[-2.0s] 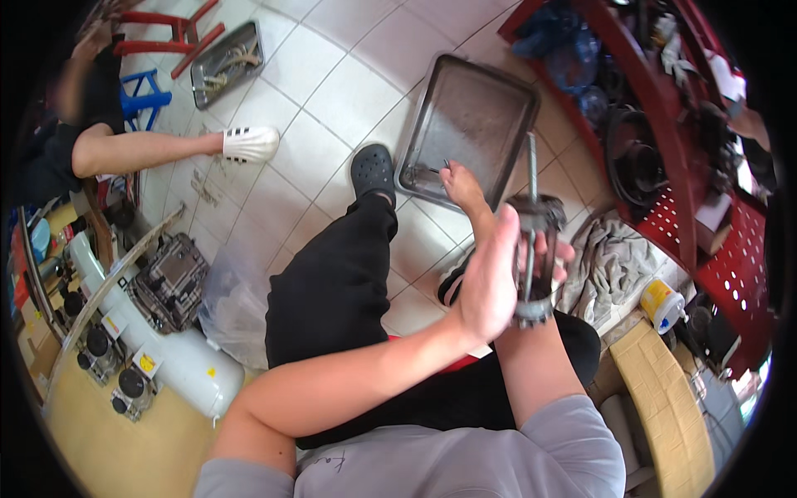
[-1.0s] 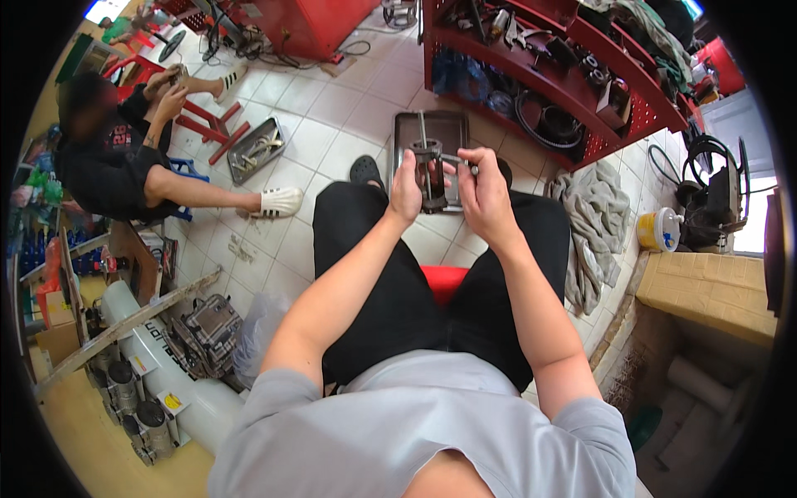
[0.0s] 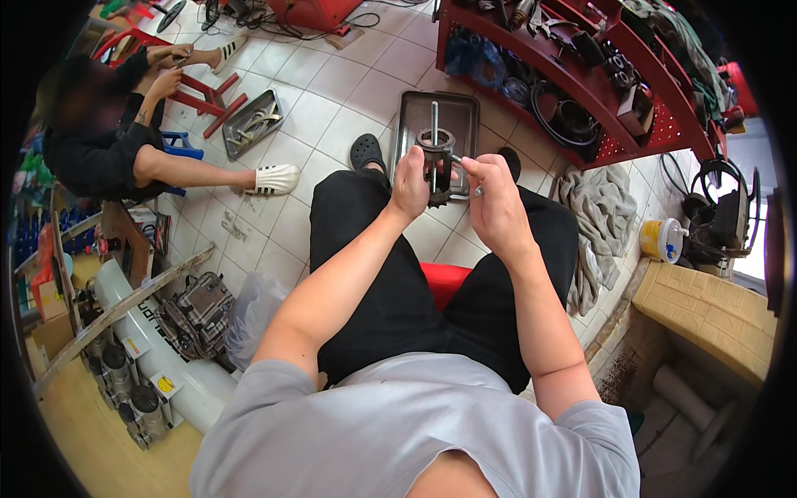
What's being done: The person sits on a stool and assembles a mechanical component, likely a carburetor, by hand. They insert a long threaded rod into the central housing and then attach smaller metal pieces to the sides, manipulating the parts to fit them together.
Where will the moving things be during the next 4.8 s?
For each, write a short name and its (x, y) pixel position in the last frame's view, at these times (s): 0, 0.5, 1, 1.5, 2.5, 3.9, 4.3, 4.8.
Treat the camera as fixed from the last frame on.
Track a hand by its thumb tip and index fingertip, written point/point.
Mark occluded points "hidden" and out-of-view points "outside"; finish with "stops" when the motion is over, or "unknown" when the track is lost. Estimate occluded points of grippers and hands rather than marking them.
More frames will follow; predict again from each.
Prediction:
left hand: (412, 141)/(445, 155) (410, 148)/(445, 152) (408, 145)/(444, 151) (409, 163)/(439, 146) (411, 174)/(431, 145) (409, 167)/(431, 142) stops
right hand: (470, 180)/(467, 160) (465, 168)/(486, 177) (467, 174)/(479, 162) (469, 180)/(480, 183) (475, 181)/(482, 172) stops

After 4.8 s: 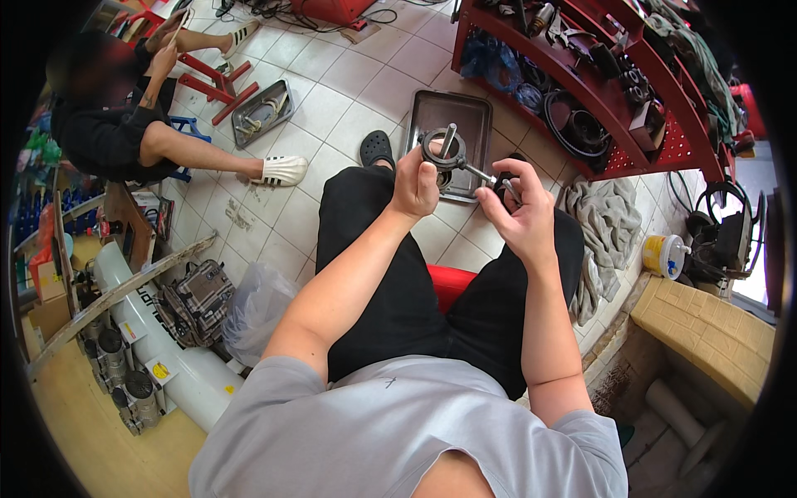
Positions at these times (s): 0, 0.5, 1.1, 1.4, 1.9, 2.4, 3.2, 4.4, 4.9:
left hand: (427, 166)/(447, 150) (431, 156)/(451, 148) (438, 145)/(459, 151) stops

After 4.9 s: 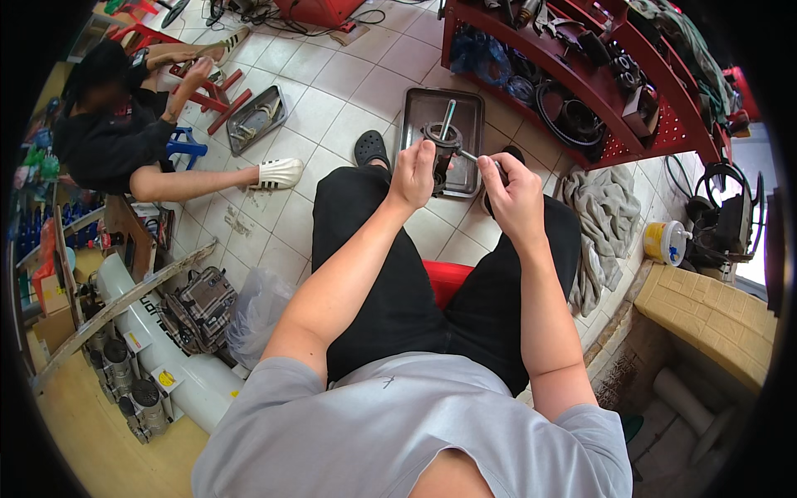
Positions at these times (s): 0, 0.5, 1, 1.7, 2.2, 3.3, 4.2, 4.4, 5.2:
cylindrical metal housing with threaded rod: (442, 148) (442, 148) (443, 148) (444, 149) (444, 149) (439, 148) (439, 152) (441, 151) (461, 164)
small metal bolt with handle: (474, 158) (480, 163) (474, 158) (473, 162) (479, 164) (475, 173) (477, 174) (478, 174) (493, 149)
left hand: (425, 139)/(448, 149) (428, 139)/(450, 149) (427, 138)/(449, 148) (429, 141)/(449, 150) (429, 141)/(451, 149) (421, 155)/(441, 146) (424, 166)/(443, 152) (426, 161)/(445, 151) (466, 164)/(470, 161)
right hand: (476, 169)/(488, 162) (475, 167)/(486, 159) (473, 169)/(485, 164) (473, 168)/(486, 164) (474, 168)/(485, 161) (467, 173)/(476, 168) (469, 184)/(480, 173) (471, 179)/(480, 172) (498, 147)/(498, 150)

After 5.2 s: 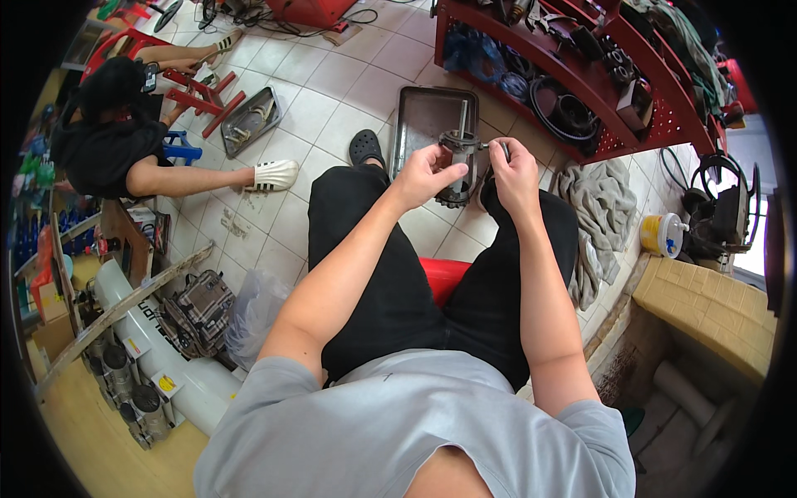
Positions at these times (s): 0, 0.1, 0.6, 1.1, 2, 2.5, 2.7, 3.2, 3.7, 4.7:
left hand: (462, 161)/(466, 158) (464, 166)/(465, 161) (459, 161)/(465, 155) (459, 160)/(466, 157) (446, 149)/(461, 156) (446, 147)/(460, 156) unknown
right hand: (493, 143)/(494, 146) (493, 143)/(494, 147) (492, 144)/(493, 144) (494, 139)/(490, 149) (487, 150)/(493, 150) (485, 147)/(490, 152) (486, 145)/(491, 155) (484, 144)/(490, 154) stops

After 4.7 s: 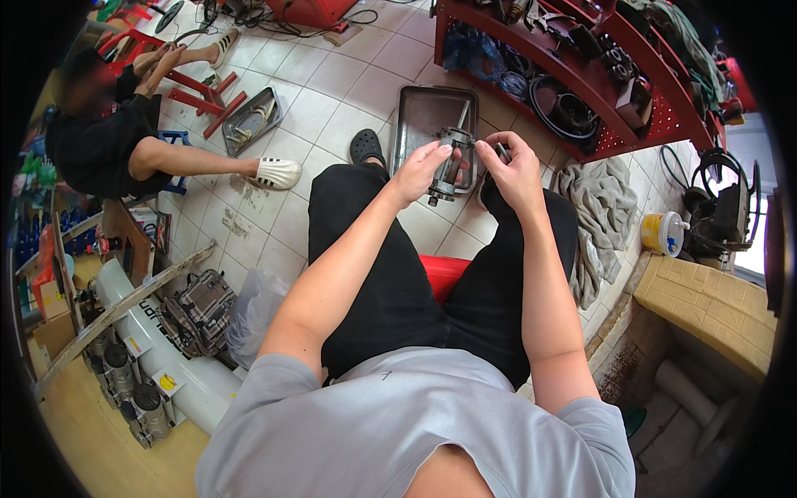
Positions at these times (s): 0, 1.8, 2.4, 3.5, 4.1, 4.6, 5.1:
cylindrical metal housing with threaded rod: (451, 161) (458, 180) (460, 188) (461, 191) (462, 190) (464, 189) (452, 192)
small metal bolt with handle: (491, 148) (476, 170) (474, 177) hidden hidden hidden (476, 188)
left hand: (448, 145)/(461, 153) (454, 199)/(453, 183) (457, 206)/(455, 190) (455, 210)/(455, 195) (455, 210)/(455, 194) (455, 210)/(453, 196) (449, 209)/(446, 194)
right hand: (481, 147)/(490, 143) (475, 171)/(478, 161) (473, 175)/(476, 168) (476, 166)/(492, 166) (472, 182)/(486, 173) (470, 156)/(497, 177) outside/(637, 473)

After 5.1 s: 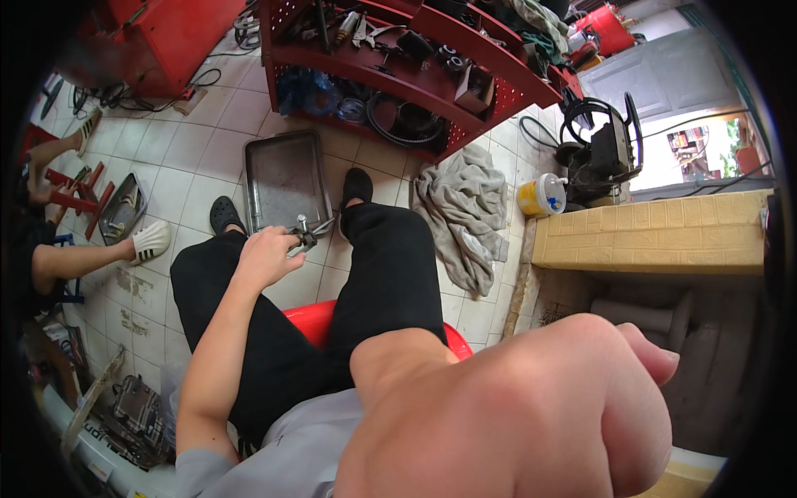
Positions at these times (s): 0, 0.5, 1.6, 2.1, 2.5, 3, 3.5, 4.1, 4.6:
cylindrical metal housing with threaded rod: (300, 238) (303, 234) (303, 224) (301, 220) (305, 220) stops
small metal bolt with handle: (323, 227) (323, 224) hidden (299, 213) (303, 214) hidden hidden hidden (306, 214)
left hand: (302, 255)/(297, 242) (302, 255)/(297, 240) (303, 241)/(296, 226) (302, 236)/(300, 218) (305, 242)/(301, 225) (306, 243)/(302, 226) stops
right hand: outside/(530, 484) outside/(528, 485) (282, 195)/(292, 223) (309, 214)/(298, 200) (306, 212)/(307, 204) (309, 218)/(318, 204) (310, 212)/(318, 201) (315, 212)/(323, 201) (297, 215)/(314, 211)

